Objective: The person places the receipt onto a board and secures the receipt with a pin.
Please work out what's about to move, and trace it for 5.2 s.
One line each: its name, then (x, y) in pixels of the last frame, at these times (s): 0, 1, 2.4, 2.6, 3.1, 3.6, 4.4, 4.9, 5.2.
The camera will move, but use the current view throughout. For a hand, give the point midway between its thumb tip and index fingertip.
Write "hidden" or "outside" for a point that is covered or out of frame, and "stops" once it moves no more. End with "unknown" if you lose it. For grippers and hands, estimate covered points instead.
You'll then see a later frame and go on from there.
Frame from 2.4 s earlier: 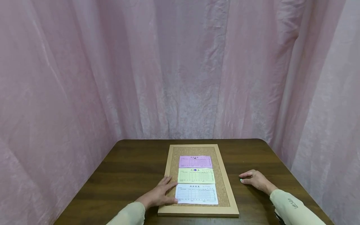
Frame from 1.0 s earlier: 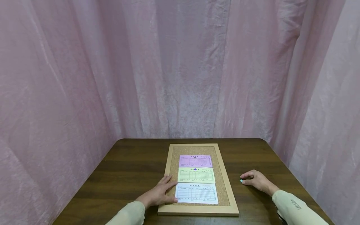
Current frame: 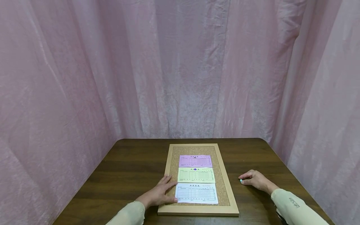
teal push pin: (241, 181) (241, 181) (243, 176) (243, 175) (243, 174) (238, 171) (232, 169) (227, 169) (225, 169)
right hand: (238, 180) (238, 179) (239, 174) (239, 173) (240, 172) (235, 170) (229, 168) (224, 167) (222, 168)

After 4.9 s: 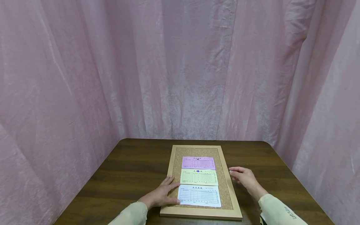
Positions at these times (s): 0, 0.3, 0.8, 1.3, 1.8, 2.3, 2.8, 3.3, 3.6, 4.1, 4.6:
teal push pin: (230, 172) (228, 172) (224, 173) (221, 175) (215, 178) (210, 180) (204, 183) (200, 183) (198, 184) (197, 186) (197, 187)
right hand: (228, 170) (225, 171) (222, 173) (218, 175) (212, 178) (207, 180) (201, 183) (197, 184) (195, 184) (195, 186) (195, 187)

